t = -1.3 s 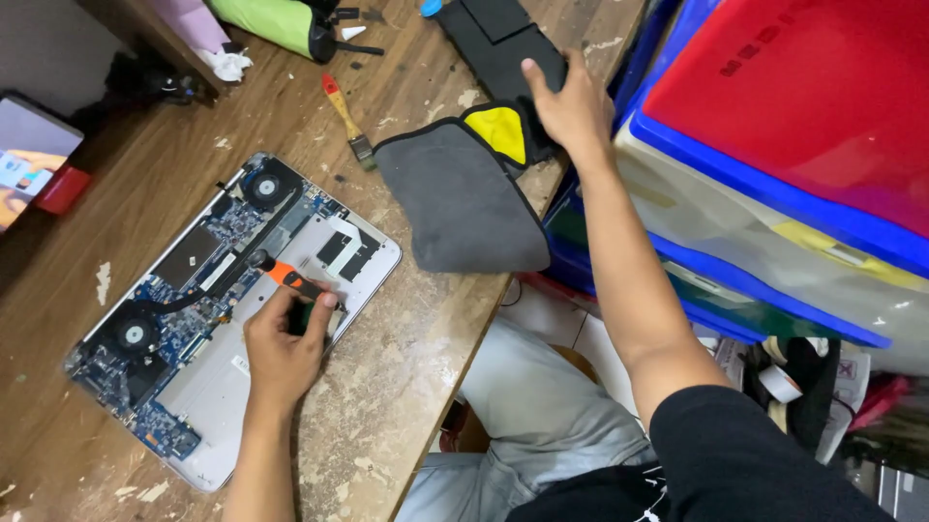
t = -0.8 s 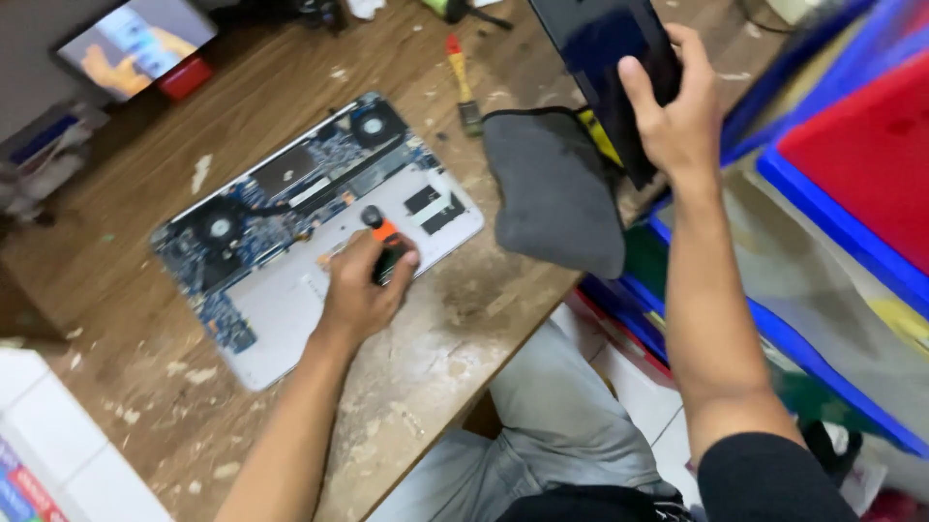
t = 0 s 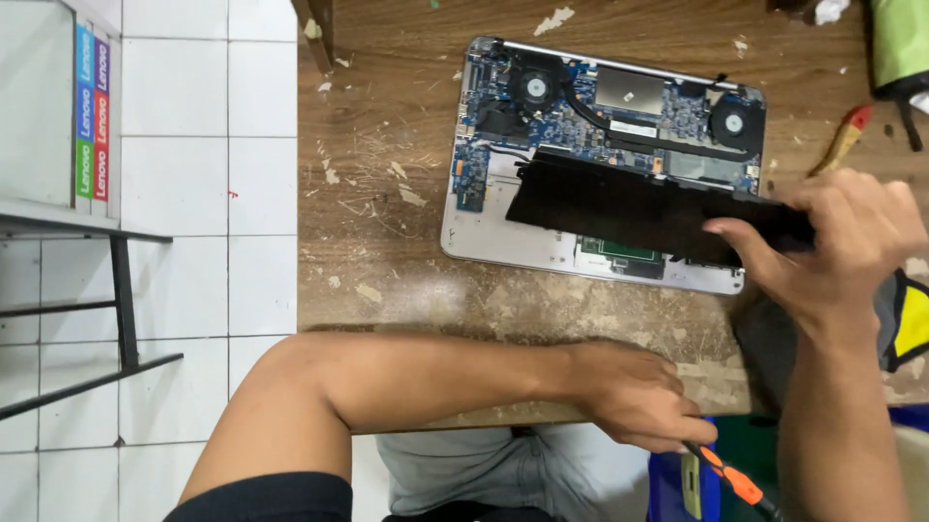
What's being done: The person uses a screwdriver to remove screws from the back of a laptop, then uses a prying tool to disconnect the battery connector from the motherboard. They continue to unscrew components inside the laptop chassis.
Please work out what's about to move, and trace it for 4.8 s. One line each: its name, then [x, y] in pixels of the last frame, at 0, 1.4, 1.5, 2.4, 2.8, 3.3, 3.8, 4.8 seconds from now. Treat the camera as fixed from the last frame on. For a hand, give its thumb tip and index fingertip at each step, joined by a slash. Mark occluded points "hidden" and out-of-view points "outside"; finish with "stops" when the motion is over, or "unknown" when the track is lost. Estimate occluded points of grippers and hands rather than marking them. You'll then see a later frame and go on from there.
black laptop battery: [660, 213] [604, 217] [602, 217] [601, 211] [597, 210] [597, 211] [605, 205] [605, 205]
orange and black screwdriver: [733, 477] [730, 449] [730, 451] [733, 449] [732, 451] [733, 450] [732, 454] [705, 356]
left hand: [682, 452]/[687, 436] [672, 432]/[673, 407] [673, 432]/[671, 407] [676, 433]/[677, 407] [676, 429]/[675, 410] [680, 434]/[675, 413] [682, 440]/[676, 420] [667, 339]/[683, 343]
right hand: [702, 226]/[787, 206] [616, 284]/[635, 162] [614, 290]/[636, 160] [612, 272]/[632, 187] [606, 266]/[628, 182] [612, 281]/[639, 179] [784, 198]/[784, 189] [736, 245]/[748, 228]

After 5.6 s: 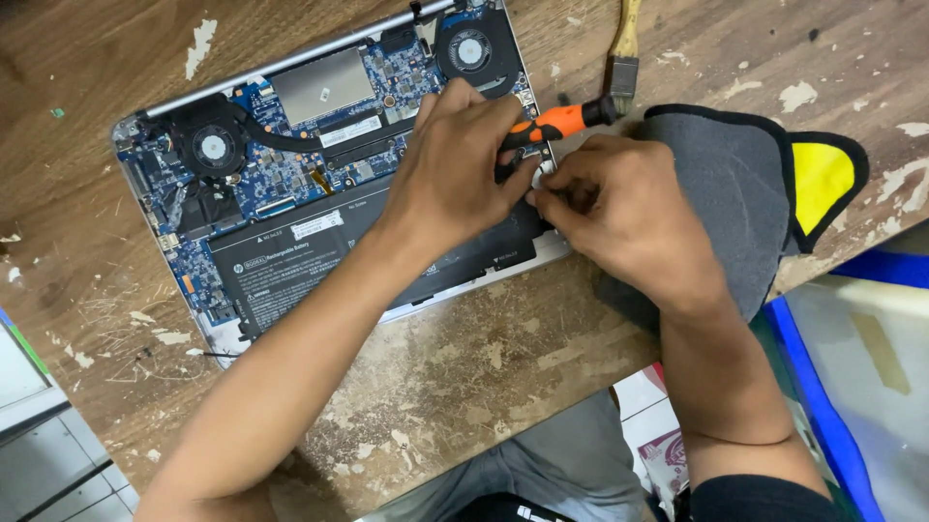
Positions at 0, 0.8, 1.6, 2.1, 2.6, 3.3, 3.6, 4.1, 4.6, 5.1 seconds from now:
orange and black screwdriver: [549, 126] [575, 158] [516, 79] [521, 81] [526, 83] [541, 88] [549, 96] stops
left hand: [535, 169]/[503, 164] [515, 163]/[514, 170] [529, 148]/[507, 133] [531, 140]/[511, 130] [529, 143]/[507, 137] [535, 173]/[519, 139] [536, 195]/[542, 77] [535, 187]/[521, 143] [533, 182]/[523, 141] [534, 178]/[519, 143]
right hand: [542, 191]/[547, 198] [546, 194]/[558, 197] [535, 194]/[537, 184] [532, 188]/[530, 176] [535, 184]/[528, 173] [544, 212]/[558, 186] [541, 202]/[551, 183] [546, 199]/[552, 201] stops

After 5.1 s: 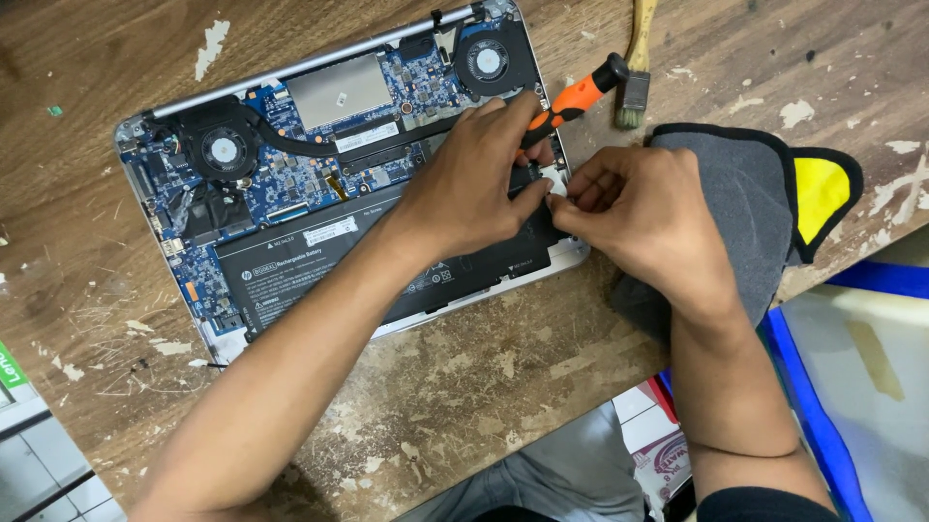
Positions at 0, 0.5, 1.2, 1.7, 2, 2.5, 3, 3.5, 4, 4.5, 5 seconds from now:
orange and black screwdriver: [570, 103] [572, 104] [579, 128] [576, 125] [569, 118] [567, 115] [561, 115] [552, 106] [552, 106] [558, 115] [562, 114]
left hand: [550, 188]/[538, 153] [548, 165]/[535, 153] [542, 170]/[558, 134] [546, 169]/[547, 144] [534, 172]/[534, 156] [541, 174]/[529, 160] [547, 170]/[533, 162] [546, 160]/[526, 154] [542, 161]/[528, 152] [539, 166]/[535, 157] [536, 166]/[537, 156]
right hand: [564, 205]/[569, 212] [559, 203]/[568, 209] [562, 196]/[566, 192] [559, 191]/[562, 184] [549, 187]/[554, 181] [549, 186]/[546, 173] [551, 215]/[560, 192] [558, 196]/[557, 186] [555, 195]/[553, 179] stops

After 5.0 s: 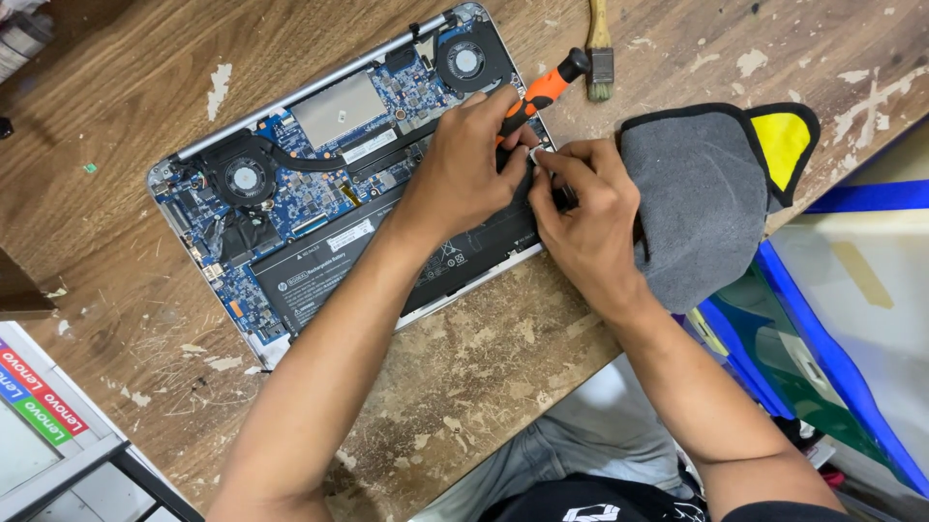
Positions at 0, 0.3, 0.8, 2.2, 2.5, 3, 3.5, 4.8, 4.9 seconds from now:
orange and black screwdriver: [539, 96] [538, 95] [533, 88] [537, 136] [493, 313] [299, 376] [203, 349] [185, 359] [190, 352]
left hand: [523, 146]/[523, 136] [522, 144]/[519, 138] [528, 135]/[520, 132] [525, 177]/[516, 170] [472, 355]/[466, 329] [330, 419]/[334, 393] [274, 373]/[244, 397] [275, 368]/[243, 386] [273, 362]/[245, 377]
right hand: [542, 166]/[541, 151] [546, 167]/[548, 175] [548, 168]/[546, 168] [554, 228]/[545, 181] [532, 284]/[507, 233] [381, 396]/[329, 353] [277, 342]/[242, 353] [278, 317]/[256, 338] [280, 317]/[259, 335]

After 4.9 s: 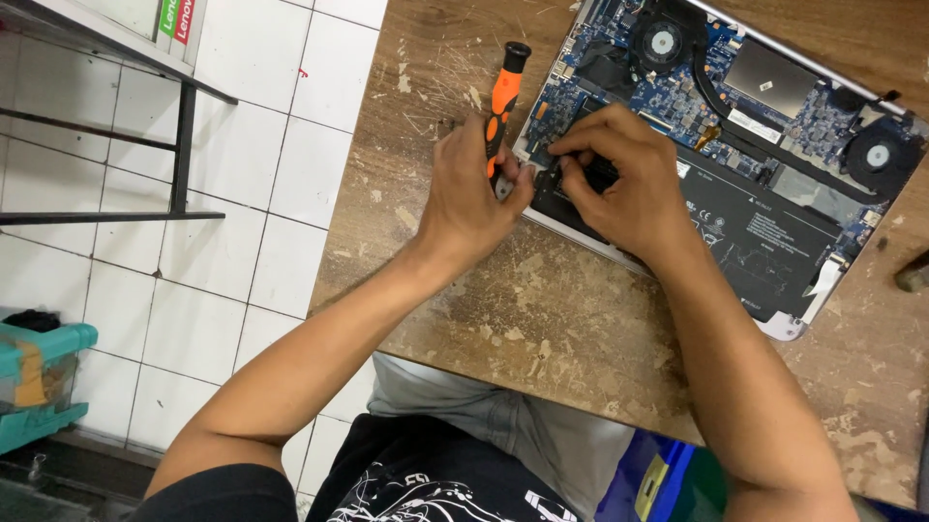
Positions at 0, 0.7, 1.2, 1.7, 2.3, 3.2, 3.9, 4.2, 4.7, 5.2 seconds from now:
orange and black screwdriver: [502, 104] [503, 124] [518, 114] [520, 105] [526, 124] [537, 127] [541, 124] [541, 124] [532, 121] [540, 116]
left hand: [522, 176]/[508, 163] [528, 173]/[506, 172] [531, 175]/[518, 154] [525, 177]/[518, 145] [538, 169]/[517, 165] [538, 169]/[519, 169] [536, 165]/[524, 168] [537, 166]/[525, 166] [537, 166]/[518, 165] [534, 168]/[523, 153]
right hand: [567, 156]/[550, 150] [545, 162]/[536, 153] [566, 157]/[541, 148] [568, 166]/[537, 152] [575, 160]/[557, 113] [579, 167]/[554, 129] [584, 154]/[564, 117] [582, 153]/[565, 118] [576, 154]/[557, 125] [575, 154]/[556, 129]

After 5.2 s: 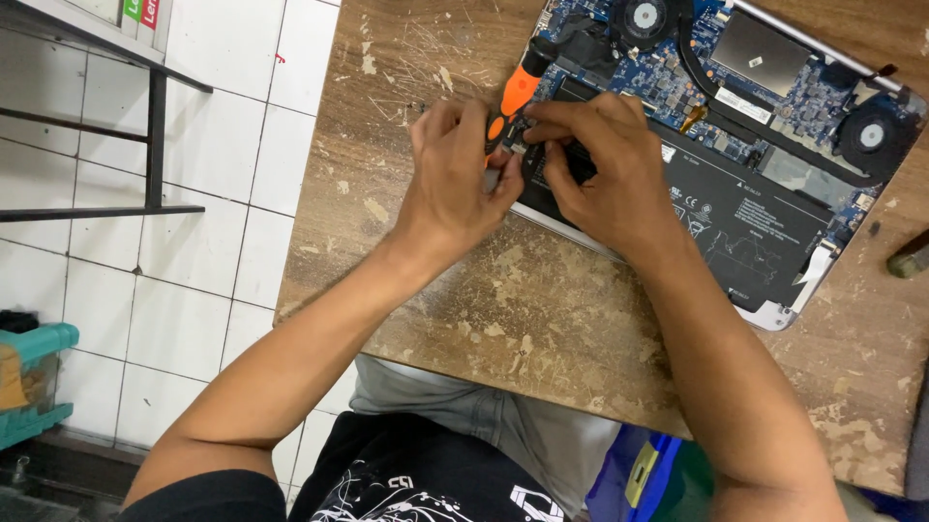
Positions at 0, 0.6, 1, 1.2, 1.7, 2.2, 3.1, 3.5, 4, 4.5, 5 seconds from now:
orange and black screwdriver: [514, 99] [526, 120] [524, 109] [523, 114] [502, 106] [547, 129] [524, 100] [497, 77] [501, 86] [506, 89] [507, 92]
right hand: [552, 140]/[530, 112] [556, 143]/[538, 117] [548, 149]/[535, 127] [537, 151]/[529, 127] [529, 166]/[518, 136] [548, 170]/[528, 137] [552, 169]/[525, 124] [557, 165]/[526, 119] stops

